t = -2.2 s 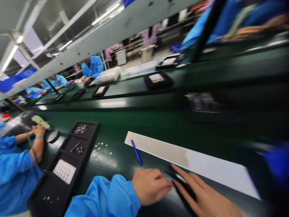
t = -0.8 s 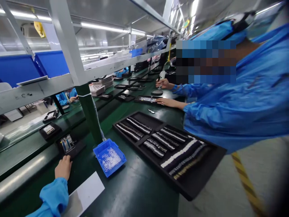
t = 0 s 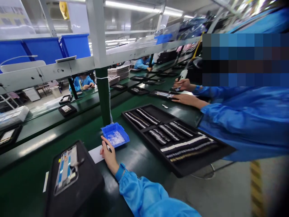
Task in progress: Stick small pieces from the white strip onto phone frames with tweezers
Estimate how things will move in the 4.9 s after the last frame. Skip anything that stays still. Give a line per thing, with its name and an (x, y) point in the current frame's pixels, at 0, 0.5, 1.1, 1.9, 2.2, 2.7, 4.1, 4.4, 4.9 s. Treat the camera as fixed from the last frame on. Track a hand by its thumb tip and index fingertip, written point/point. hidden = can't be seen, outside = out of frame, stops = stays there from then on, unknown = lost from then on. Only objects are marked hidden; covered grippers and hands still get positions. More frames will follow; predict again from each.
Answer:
black tweezers with white tape: (108, 148) (97, 161) (92, 176) (92, 174) (89, 168) (88, 169) (86, 177) (113, 136) (97, 177)
blue stick tool with cream tip: (57, 189) (57, 189) (57, 189) outside outside outside (52, 193) (47, 196) (61, 197)
black foam tray: (88, 158) (96, 208) (98, 205) (98, 209) (99, 213) (99, 213) outside stops
phone frame with blue strips: (84, 154) (89, 201) (91, 205) outside outside outside outside stops
right hand: (103, 141)/(100, 137) (92, 158)/(87, 154) (90, 175)/(83, 172) (89, 175)/(82, 173) (83, 170)/(83, 166) (83, 171)/(83, 166) (78, 183)/(78, 179) (109, 137)/(108, 134) (93, 174)/(90, 175)

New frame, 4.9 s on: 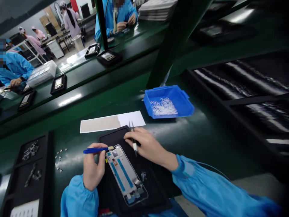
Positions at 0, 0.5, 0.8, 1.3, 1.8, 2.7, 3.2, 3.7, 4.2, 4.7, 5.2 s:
black tweezers with white tape: (134, 142) (125, 146) (125, 147) (125, 147) (124, 148) (126, 146) (136, 114) (132, 112) (131, 113) (128, 115) (128, 116)
blue stick tool with cream tip: (98, 149) (105, 151) (106, 150) (115, 150) (112, 143) (119, 162) (117, 140) (120, 133) stops
left hand: (102, 150)/(100, 145) (108, 151)/(110, 147) (110, 150)/(111, 145) (115, 150)/(119, 146) (115, 146)/(116, 144) (106, 157)/(114, 150) (115, 137)/(114, 134) (121, 133)/(119, 125) stops
right hand: (129, 137)/(125, 138) (126, 145)/(118, 145) (124, 143)/(118, 145) (125, 144)/(118, 145) (125, 144)/(117, 144) (126, 141)/(119, 143) (128, 112)/(128, 114) (123, 111)/(125, 112) (123, 111)/(128, 114) (120, 115)/(126, 117) (120, 116)/(126, 118)

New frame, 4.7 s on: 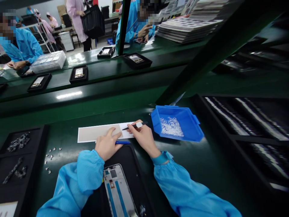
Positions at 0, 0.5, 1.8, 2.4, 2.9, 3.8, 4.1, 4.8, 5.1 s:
black tweezers with white tape: (135, 126) (134, 127) (136, 162) (132, 161) (132, 161) (132, 161) (132, 163) (133, 165) (132, 166)
blue stick tool with cream tip: (122, 142) (122, 143) (110, 154) (111, 156) (111, 156) (113, 158) stops
phone frame with blue strips: (119, 192) (119, 192) (122, 201) stops
left hand: (121, 144)/(121, 133) (121, 143)/(121, 134) (110, 161)/(111, 163) (110, 163)/(110, 165) (111, 163)/(111, 165) (112, 164)/(109, 166) (113, 164)/(111, 163) stops
right hand: (126, 124)/(131, 127) (126, 125)/(131, 128) (123, 160)/(127, 166) (120, 160)/(125, 166) (120, 159)/(124, 166) (120, 159)/(125, 167) (121, 161)/(127, 167) (120, 163)/(126, 168) (120, 163)/(126, 169)

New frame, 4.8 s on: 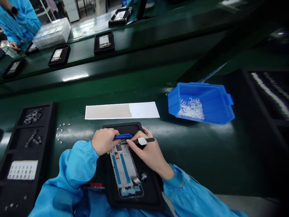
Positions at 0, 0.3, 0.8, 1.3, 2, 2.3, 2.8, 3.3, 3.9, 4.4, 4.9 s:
black tweezers with white tape: (140, 141) (139, 141) (138, 142) (147, 138) (152, 137) (152, 137) (155, 136) (163, 137) (164, 140) (141, 140) (133, 160)
blue stick tool with cream tip: (122, 137) (121, 136) (121, 136) (92, 141) (104, 191) (102, 191) (99, 184) (93, 178) (86, 170) (90, 159) (98, 171)
black foam tray: (132, 168) (132, 168) (132, 168) (132, 168) (130, 166) (130, 167) (133, 178) (132, 172) (118, 154) (116, 143) (113, 150)
phone frame with blue strips: (126, 169) (125, 170) (126, 169) (126, 170) (124, 169) (125, 170) (129, 181) (126, 175) (114, 162) (111, 147) (109, 147)
left hand: (119, 139)/(118, 138) (119, 140)/(117, 139) (118, 140)/(117, 139) (98, 139)/(99, 136) (107, 188)/(105, 164) (109, 189)/(104, 164) (118, 195)/(116, 176) (111, 185)/(111, 170) (101, 174)/(102, 162) (99, 162)/(93, 146) (105, 170)/(100, 149)
right hand: (128, 138)/(133, 143) (127, 138)/(132, 144) (127, 139)/(131, 144) (133, 134)/(136, 138) (139, 132)/(141, 134) (139, 132)/(141, 134) (142, 130)/(139, 131) (153, 128)/(143, 122) (155, 131)/(147, 124) (130, 139)/(133, 131) (128, 153)/(123, 153)

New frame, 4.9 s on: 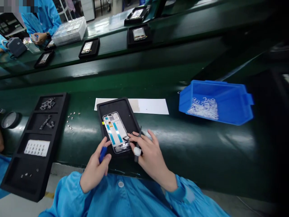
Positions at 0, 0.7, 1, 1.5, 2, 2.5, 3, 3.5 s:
black tweezers with white tape: (138, 148) (140, 118) (138, 119) (138, 121) (137, 121) (137, 121) (139, 120) (139, 122)
blue stick tool with cream tip: (103, 154) (98, 114) (101, 116) (105, 120) (103, 118) (103, 118) (103, 121) (110, 136)
phone frame with blue strips: (116, 132) (110, 105) (112, 108) (115, 108) (115, 109) (115, 109) (115, 107) (125, 113)
left hand: (110, 153)/(106, 137) (111, 113)/(108, 110) (113, 113)/(110, 112) (115, 117)/(114, 115) (116, 115)/(112, 113) (116, 115)/(112, 113) (116, 117)/(114, 117) (117, 124)/(119, 128)
right hand: (133, 142)/(129, 141) (128, 118)/(134, 110) (123, 122)/(130, 114) (125, 123)/(131, 116) (125, 124)/(131, 115) (125, 124)/(130, 113) (126, 121)/(132, 110) (126, 121)/(132, 111)

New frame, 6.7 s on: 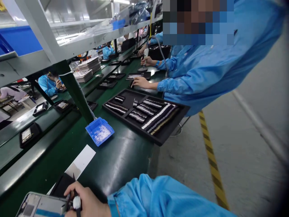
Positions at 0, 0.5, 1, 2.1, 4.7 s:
black tweezers with white tape: (76, 199) (75, 194) (75, 189) (83, 186) (87, 164)
black foam tray: (62, 188) (62, 188) outside (40, 172) (40, 172)
phone frame with blue strips: (43, 207) outside outside (31, 173) (31, 173)
black foam tray: (90, 107) (90, 107) (90, 107) (90, 107) outside

